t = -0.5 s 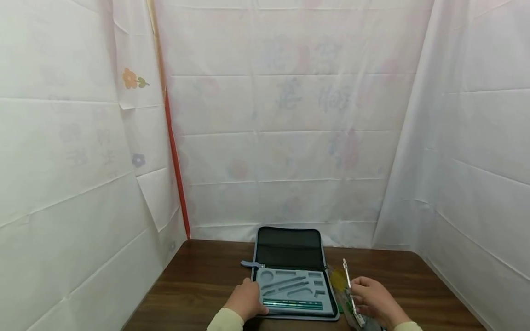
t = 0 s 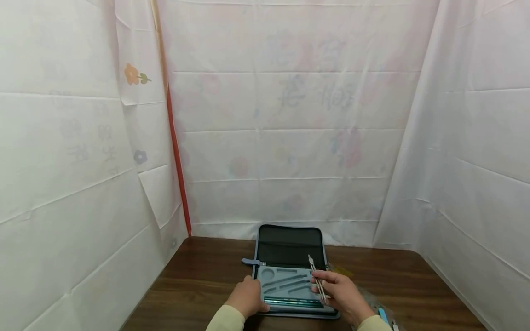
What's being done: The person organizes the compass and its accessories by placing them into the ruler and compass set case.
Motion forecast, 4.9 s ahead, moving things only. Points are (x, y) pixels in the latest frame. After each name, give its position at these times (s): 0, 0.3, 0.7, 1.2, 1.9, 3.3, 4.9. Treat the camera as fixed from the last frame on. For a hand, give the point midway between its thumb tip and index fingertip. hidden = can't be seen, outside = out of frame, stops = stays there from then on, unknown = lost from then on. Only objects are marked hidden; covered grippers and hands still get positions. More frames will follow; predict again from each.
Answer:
silver metal divider compass: (317, 279) (315, 268) (298, 273) (294, 278) (282, 286) stops
right hand: (310, 278) (304, 271) (291, 280) (294, 283) (281, 291) (278, 290) (278, 301)

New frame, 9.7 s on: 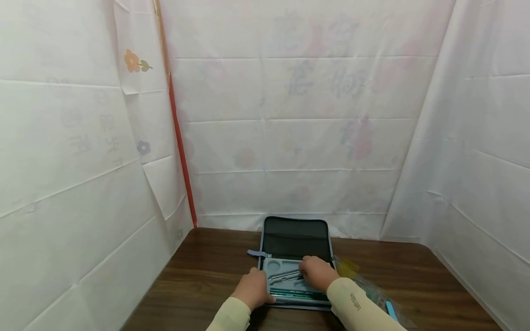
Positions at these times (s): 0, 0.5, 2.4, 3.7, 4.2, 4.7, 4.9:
small white eraser: hidden hidden hidden (367, 308) (359, 312) (353, 306) (344, 279)
left hand: (262, 295) (262, 294) (265, 274) (267, 298) stops
right hand: (293, 278) (291, 282) (308, 276) (362, 315) (358, 319) (349, 312) (341, 287)

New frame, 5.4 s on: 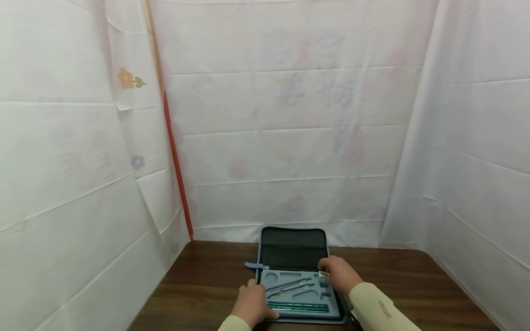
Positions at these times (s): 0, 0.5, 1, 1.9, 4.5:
right hand: (317, 278) (313, 278) (309, 279) (304, 293) (383, 328)

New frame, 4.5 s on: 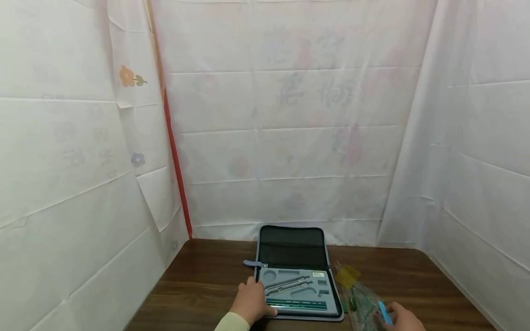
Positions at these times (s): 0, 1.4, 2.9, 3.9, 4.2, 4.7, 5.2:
small blue utility knife: (385, 314) (315, 279) (301, 287) (297, 293) (296, 293) (297, 292) hidden
left hand: (262, 307) (263, 308) (263, 307) (263, 307) (263, 307) (267, 303) (295, 316)
right hand: (380, 325) (305, 280) (290, 290) (288, 295) (289, 296) (292, 304) (297, 308)

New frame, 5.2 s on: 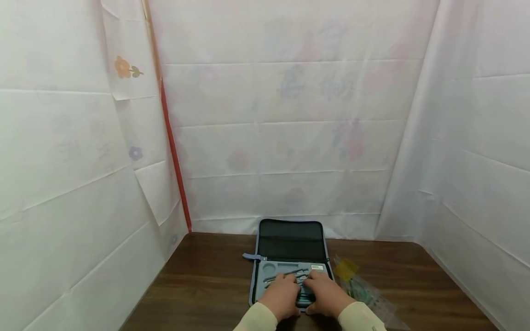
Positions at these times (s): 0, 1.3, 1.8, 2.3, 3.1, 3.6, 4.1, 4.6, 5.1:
small green pencil sharpener: hidden (352, 298) (352, 298) (350, 299) (346, 300) (345, 287) (341, 284) (335, 272) (326, 271)
left hand: (294, 308) (269, 299) (260, 306) stops
right hand: (296, 301) (293, 311) (292, 313) unknown

